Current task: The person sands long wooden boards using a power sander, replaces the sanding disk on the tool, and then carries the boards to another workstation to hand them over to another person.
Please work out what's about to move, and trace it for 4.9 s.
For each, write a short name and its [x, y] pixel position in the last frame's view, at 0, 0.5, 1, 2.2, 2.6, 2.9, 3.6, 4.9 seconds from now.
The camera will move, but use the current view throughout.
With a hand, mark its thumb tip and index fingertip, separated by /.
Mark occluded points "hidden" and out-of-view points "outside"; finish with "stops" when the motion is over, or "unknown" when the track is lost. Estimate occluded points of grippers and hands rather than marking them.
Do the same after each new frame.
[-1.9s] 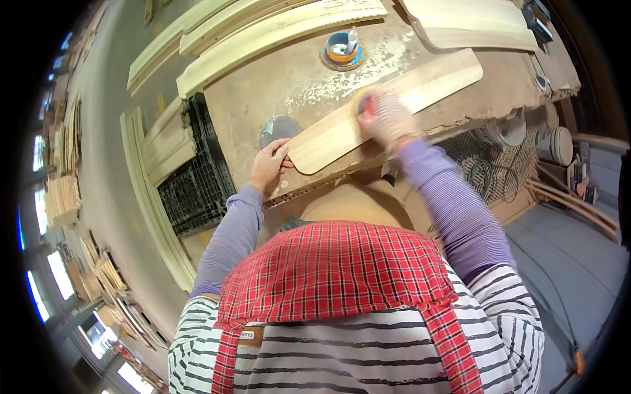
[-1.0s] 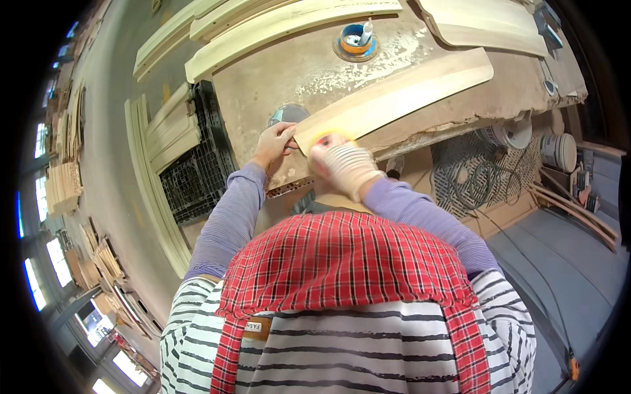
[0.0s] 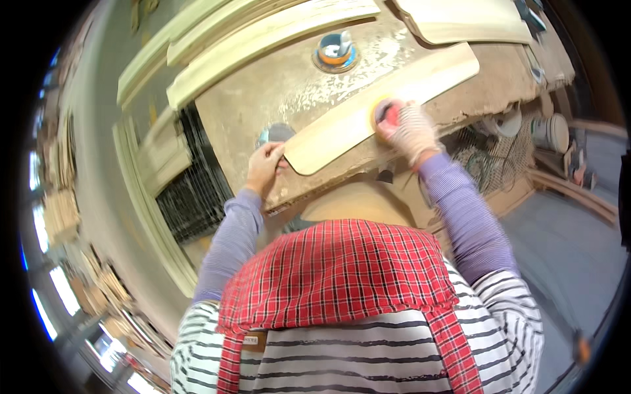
red and yellow power sander: [388, 116] [431, 152] [492, 159] [496, 111] [492, 109] [491, 103] [491, 93] [485, 80]
pale wooden board with rounded corners: [380, 104] [391, 94] [400, 84] [447, 82] [435, 86] [418, 74] [295, 158] [403, 126]
left hand: [283, 147]/[287, 146] [380, 133]/[370, 89] [414, 110]/[406, 64] [460, 83]/[443, 71] [439, 74]/[433, 88] [418, 82]/[398, 71] [226, 183]/[227, 167] [346, 126]/[340, 129]
right hand: [387, 121]/[392, 106] [430, 156]/[446, 134] [491, 164]/[506, 149] [497, 114]/[504, 93] [492, 113]/[500, 91] [492, 109]/[499, 86] [493, 97]/[498, 78] [484, 74]/[495, 70]

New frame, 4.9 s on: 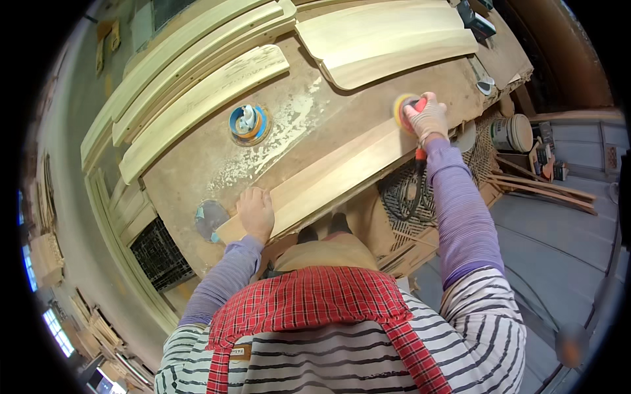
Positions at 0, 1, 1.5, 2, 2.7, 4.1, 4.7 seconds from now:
red and yellow power sander: [410, 111] [365, 163] [343, 173] [384, 148] [390, 105] [312, 202] [323, 186]
pale wooden board with rounded corners: [325, 180] [332, 174] [334, 163] [337, 165] [328, 167] [325, 166] [312, 172]
left hand: [269, 192]/[265, 196] [290, 175]/[284, 180] [289, 172]/[283, 178] [291, 173]/[286, 177] [293, 170]/[289, 173] [246, 201]/[245, 202] [246, 199]/[244, 202]
right hand: [408, 105]/[422, 96] [362, 171]/[371, 155] [345, 185]/[352, 167] [382, 157]/[386, 140] [390, 110]/[401, 92] [313, 220]/[309, 203] [325, 199]/[328, 178]

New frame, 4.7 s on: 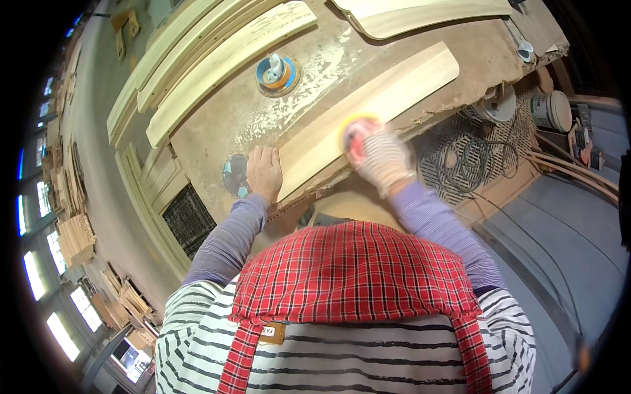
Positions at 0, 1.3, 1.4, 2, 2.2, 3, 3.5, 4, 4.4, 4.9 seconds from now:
red and yellow power sander: [359, 138] [296, 168] [305, 156] [308, 128] [258, 173] [398, 67] [368, 98] [375, 100] [446, 66] [466, 88]
pale wooden board with rounded corners: [347, 123] [339, 125] [339, 125] [339, 125] [339, 125] [344, 122] [352, 116] [362, 115] [370, 128] [386, 121]
left hand: [277, 151]/[275, 155] [252, 168]/[260, 165] [247, 168]/[255, 165] [202, 191]/[206, 185] [222, 160]/[225, 155] [272, 154]/[272, 155] [303, 139]/[300, 131] [314, 138]/[314, 131] [313, 150]/[315, 143] [310, 150]/[311, 144]
right hand: [361, 151]/[364, 130] [296, 177]/[297, 157] [305, 163]/[308, 142] [301, 136]/[304, 119] [268, 176]/[263, 157] [386, 69]/[402, 52] [367, 107]/[377, 87] [378, 103]/[384, 95] [443, 65]/[453, 54] [457, 92]/[465, 86]

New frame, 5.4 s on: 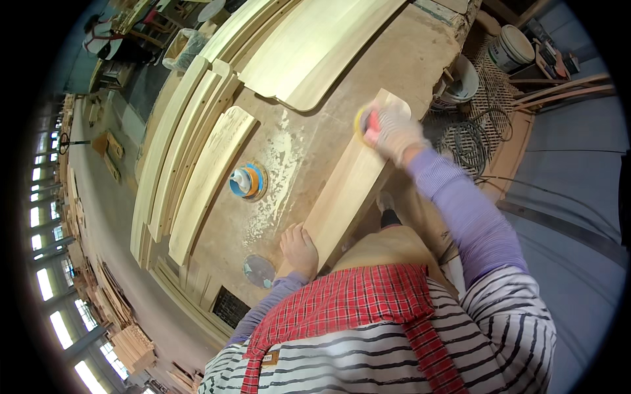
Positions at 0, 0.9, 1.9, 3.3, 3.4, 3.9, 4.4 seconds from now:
red and yellow power sander: [370, 124] [383, 146] [339, 222] [302, 286] [310, 265] [304, 258] [368, 105]
pale wooden board with rounded corners: [349, 180] [343, 186] [334, 195] [316, 222] [318, 222] [321, 209] [332, 169]
left hand: [305, 231]/[304, 225] [306, 228]/[304, 221] [302, 221]/[302, 214] [282, 263]/[283, 254] [282, 263]/[282, 254] [289, 252]/[276, 237] [352, 205]/[311, 176]
right hand: [375, 132]/[375, 117] [388, 153]/[390, 137] [343, 234]/[342, 213] [315, 293]/[304, 280] [318, 273]/[313, 256] [310, 263]/[306, 250] [366, 112]/[368, 85]

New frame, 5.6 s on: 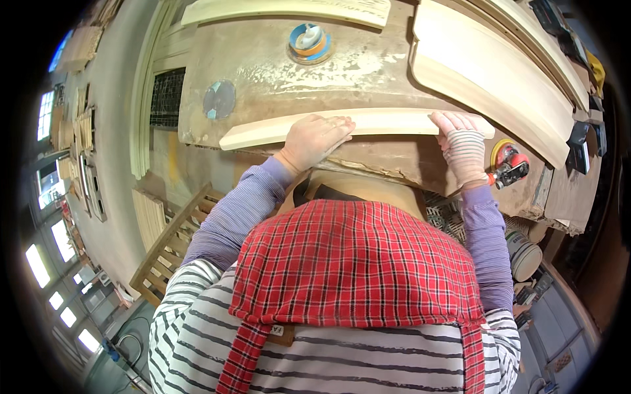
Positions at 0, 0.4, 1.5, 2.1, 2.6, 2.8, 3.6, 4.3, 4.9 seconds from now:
red and yellow power sander: [509, 164] [509, 164] [509, 164] [509, 164] [507, 157] [504, 156] [474, 149] [469, 141] [476, 144]
pale wooden board with rounded corners: [361, 122] [351, 122] [359, 115] [482, 96] [492, 79] [500, 73] stops
pale wooden board with rounded corners: outside outside outside outside outside outside outside outside [445, 50]
left hand: [349, 137]/[354, 127] [319, 136]/[320, 130] [258, 134]/[270, 120] [382, 116]/[400, 67] [455, 77]/[471, 44] [396, 18]/outside outside outside [530, 44]/[502, 39]
right hand: [442, 135]/[437, 117] [443, 133]/[431, 116] [431, 123]/[430, 118] [528, 135]/[550, 116] [495, 163]/[516, 147] [497, 163]/[522, 151] [467, 159]/[495, 147] [463, 150]/[487, 133] [451, 79]/[417, 55]

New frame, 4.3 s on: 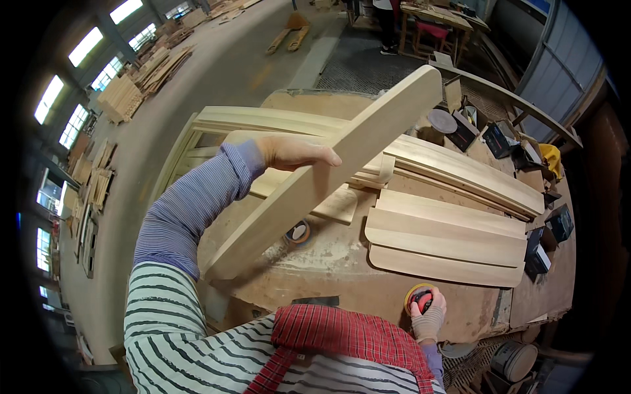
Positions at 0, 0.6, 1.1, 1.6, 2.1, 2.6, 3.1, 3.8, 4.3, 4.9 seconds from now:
pale wooden board with rounded corners: [325, 172] [395, 272] [418, 287] [352, 275] [288, 277] [288, 276] [295, 276] stops
left hand: [342, 161]/[342, 168] [414, 260]/[409, 250] [374, 287]/[386, 268] [311, 283]/[312, 273] [265, 281]/[264, 276] [259, 279]/[256, 274] [329, 292]/[329, 284] [315, 289]/[318, 281] [236, 276]/[228, 268] [234, 274]/[220, 262]
right hand: [417, 307]/[437, 289] [366, 289]/[352, 272] [409, 295]/[395, 265] [370, 298]/[381, 279] [373, 290]/[374, 280] stops

